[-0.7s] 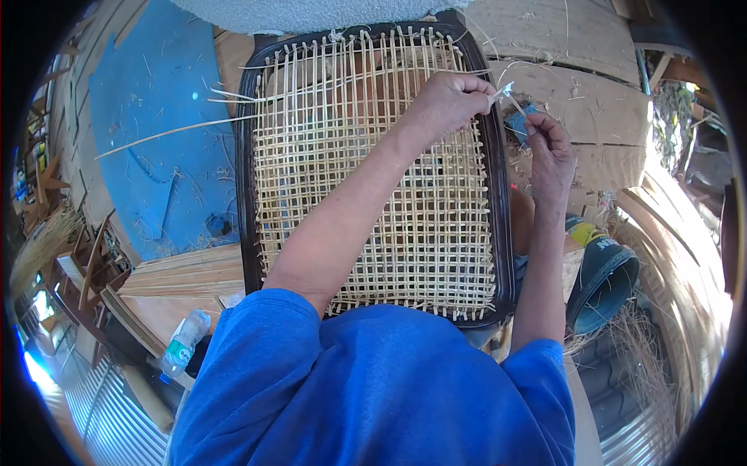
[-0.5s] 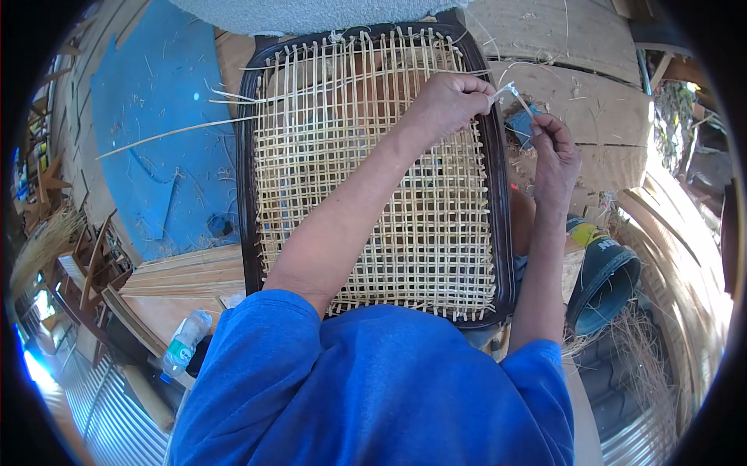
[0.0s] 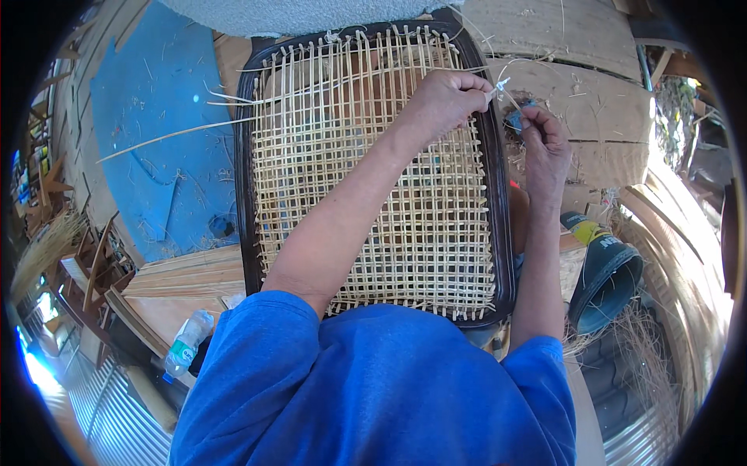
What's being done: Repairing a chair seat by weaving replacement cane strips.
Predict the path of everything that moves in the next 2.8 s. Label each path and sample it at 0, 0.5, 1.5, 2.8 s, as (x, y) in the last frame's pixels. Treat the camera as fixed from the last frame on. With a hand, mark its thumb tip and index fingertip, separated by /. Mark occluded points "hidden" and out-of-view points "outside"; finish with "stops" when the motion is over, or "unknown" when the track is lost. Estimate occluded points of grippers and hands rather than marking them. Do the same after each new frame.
thin glue applicator stick: (512, 101) (522, 97) (537, 318) hidden
thin pale cane strip: (490, 94) (496, 92) (489, 76) (474, 70)
left hand: (488, 101)/(491, 97) (486, 103)/(492, 97) (480, 89)/(484, 79) (459, 102)/(468, 95)
right hand: (524, 122)/(524, 111) (531, 117)/(531, 108) (537, 332)/(539, 326) (552, 314)/(564, 304)

